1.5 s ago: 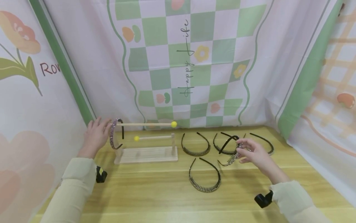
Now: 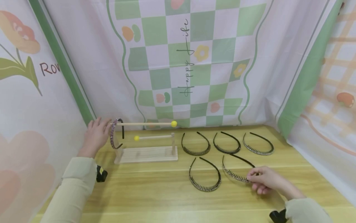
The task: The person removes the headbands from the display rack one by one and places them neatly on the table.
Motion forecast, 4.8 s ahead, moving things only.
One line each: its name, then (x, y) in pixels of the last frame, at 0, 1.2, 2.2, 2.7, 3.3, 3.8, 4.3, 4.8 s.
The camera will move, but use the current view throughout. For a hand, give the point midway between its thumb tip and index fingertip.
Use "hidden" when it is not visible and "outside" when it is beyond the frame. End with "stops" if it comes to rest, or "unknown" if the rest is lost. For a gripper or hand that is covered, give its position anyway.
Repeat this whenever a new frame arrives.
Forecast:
right hand: (254, 178) (251, 177) (233, 145) (216, 135) (198, 122) (177, 113) (161, 109) (144, 113)

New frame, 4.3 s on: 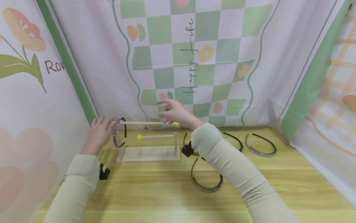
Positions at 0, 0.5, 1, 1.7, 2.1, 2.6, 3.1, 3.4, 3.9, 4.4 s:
right hand: (164, 108) (148, 113) (136, 120) (128, 133) (125, 137) (125, 139) (123, 140) (123, 140) (122, 140) (125, 137)

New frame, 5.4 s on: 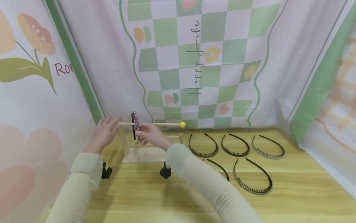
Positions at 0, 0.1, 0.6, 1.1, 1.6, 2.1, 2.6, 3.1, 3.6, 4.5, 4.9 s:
black toothed headband with purple trim: (136, 125) (137, 125) (144, 121) (153, 115) (159, 114) (167, 114) (172, 117) (174, 116) (182, 115) (210, 113) (229, 115)
right hand: (143, 132) (144, 131) (151, 125) (162, 118) (174, 108) (180, 110) (183, 109) (185, 111) (194, 110) (225, 110) (246, 112)

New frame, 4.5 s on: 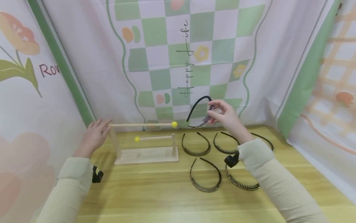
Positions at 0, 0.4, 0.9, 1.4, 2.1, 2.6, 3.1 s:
black toothed headband with purple trim: (201, 112) (219, 114) (246, 121) (267, 132) (282, 158) (285, 172) (285, 176)
right hand: (215, 108) (235, 110) (261, 118) (283, 130) (298, 157) (300, 182) (296, 187)

